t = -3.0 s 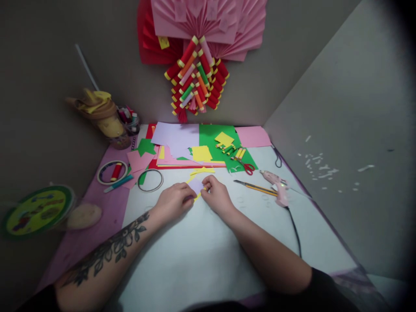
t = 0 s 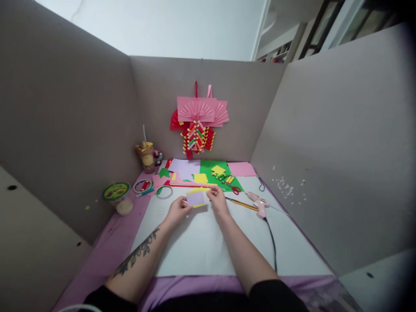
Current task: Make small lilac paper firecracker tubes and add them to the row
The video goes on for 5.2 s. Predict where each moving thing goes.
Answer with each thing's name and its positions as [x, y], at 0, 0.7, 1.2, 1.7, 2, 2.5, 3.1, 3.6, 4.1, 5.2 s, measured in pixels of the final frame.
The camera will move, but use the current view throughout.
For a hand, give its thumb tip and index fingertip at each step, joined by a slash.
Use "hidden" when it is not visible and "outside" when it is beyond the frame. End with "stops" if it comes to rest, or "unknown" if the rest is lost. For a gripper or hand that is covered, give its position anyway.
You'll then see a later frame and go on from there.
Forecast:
lilac paper piece with yellow trim: [196, 198] [194, 213] [193, 208] [201, 200] [199, 202] [201, 198] [187, 201] [196, 205] [193, 204] [193, 198]
left hand: [194, 207]/[190, 203] [193, 203]/[190, 207] [190, 200]/[188, 205] [155, 198]/[159, 194] [162, 197]/[164, 197] [170, 198]/[170, 198] [188, 201]/[187, 197] [175, 197]/[177, 193] [192, 203]/[190, 197] [190, 202]/[192, 199]
right hand: [206, 193]/[210, 189] [196, 204]/[198, 196] [201, 200]/[203, 197] [207, 197]/[211, 199] [205, 201]/[207, 199] [207, 196]/[210, 196] [192, 206]/[190, 200] [200, 202]/[203, 195] [199, 201]/[201, 193] [196, 202]/[195, 200]

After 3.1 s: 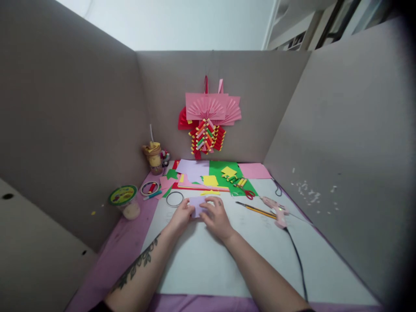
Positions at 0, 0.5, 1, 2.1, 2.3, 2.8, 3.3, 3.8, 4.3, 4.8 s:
lilac paper piece with yellow trim: [197, 206] [206, 210] [204, 209] [204, 203] [203, 204] [202, 203] [204, 201] stops
left hand: [198, 207]/[197, 202] [184, 201]/[185, 197] [203, 209]/[200, 201] [201, 207]/[203, 204] [203, 210]/[204, 205] [203, 210]/[203, 204] [201, 205]/[202, 205] [200, 204]/[199, 205] stops
right hand: [202, 212]/[201, 206] [211, 207]/[213, 199] [210, 206]/[212, 197] [208, 208]/[206, 205] [208, 207]/[206, 206] [209, 206]/[208, 206] [209, 206]/[208, 204] [209, 204]/[211, 206] stops

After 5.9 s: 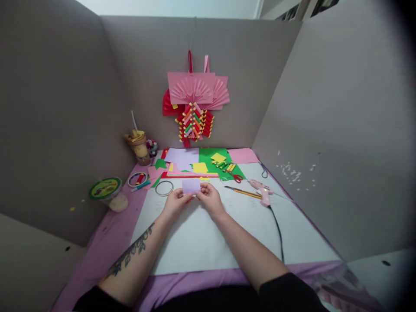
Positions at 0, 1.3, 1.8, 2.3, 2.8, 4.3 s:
left hand: [194, 194]/[192, 191] [190, 192]/[189, 193] [192, 195]/[190, 196] [193, 198]/[193, 195] [192, 195]/[192, 193] [184, 192]/[185, 192]
right hand: [196, 192]/[199, 187] [197, 193]/[199, 193] [195, 195]/[196, 194] [196, 195]/[197, 195] [194, 197]/[195, 196] [210, 157]/[209, 158]

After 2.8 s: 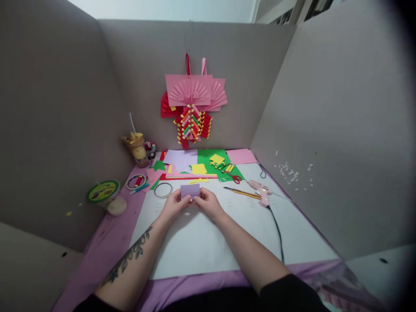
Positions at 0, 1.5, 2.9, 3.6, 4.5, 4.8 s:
green paper tube with yellow ends: hidden [212, 156] [190, 193] stops
right hand: [194, 198]/[194, 197] [209, 158]/[208, 159] [197, 192]/[197, 190] [195, 197]/[196, 194] [195, 196]/[196, 195] [197, 196]/[201, 188]

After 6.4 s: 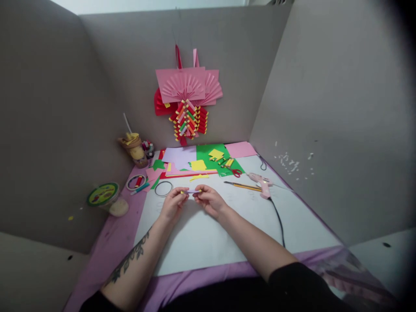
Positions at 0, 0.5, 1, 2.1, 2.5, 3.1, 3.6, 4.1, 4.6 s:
lilac paper piece with yellow trim: [192, 192] [192, 189] [191, 188] [189, 199] [192, 200] [180, 190] stops
left hand: [187, 194]/[186, 190] [191, 195]/[189, 193] [189, 193]/[186, 193] [192, 201]/[193, 202] [194, 202]/[194, 206] [182, 187]/[182, 188] [186, 188]/[185, 188] stops
right hand: [197, 196]/[197, 190] [198, 189]/[199, 189] [197, 190]/[198, 191] [193, 195]/[192, 195] [193, 194]/[195, 197] [189, 198]/[190, 199] [190, 197]/[193, 200] stops

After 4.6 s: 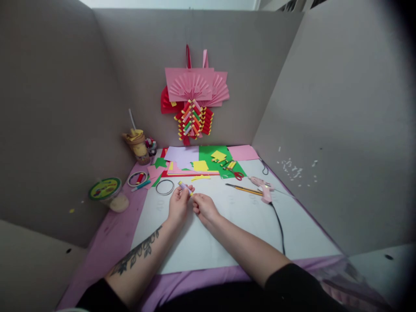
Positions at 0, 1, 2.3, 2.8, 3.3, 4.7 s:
lilac paper piece with yellow trim: [185, 188] [185, 188] [185, 188] [170, 183] [188, 190] [193, 190]
left hand: [189, 188]/[187, 187] [188, 188]/[188, 187] [187, 188]/[186, 187] [172, 181]/[171, 181] [191, 190]/[191, 190] [190, 190]/[190, 190]
right hand: [192, 197]/[196, 200] [192, 196]/[197, 200] [192, 197]/[195, 201] [192, 198]/[195, 201] [204, 180]/[203, 180] [198, 189]/[198, 187]

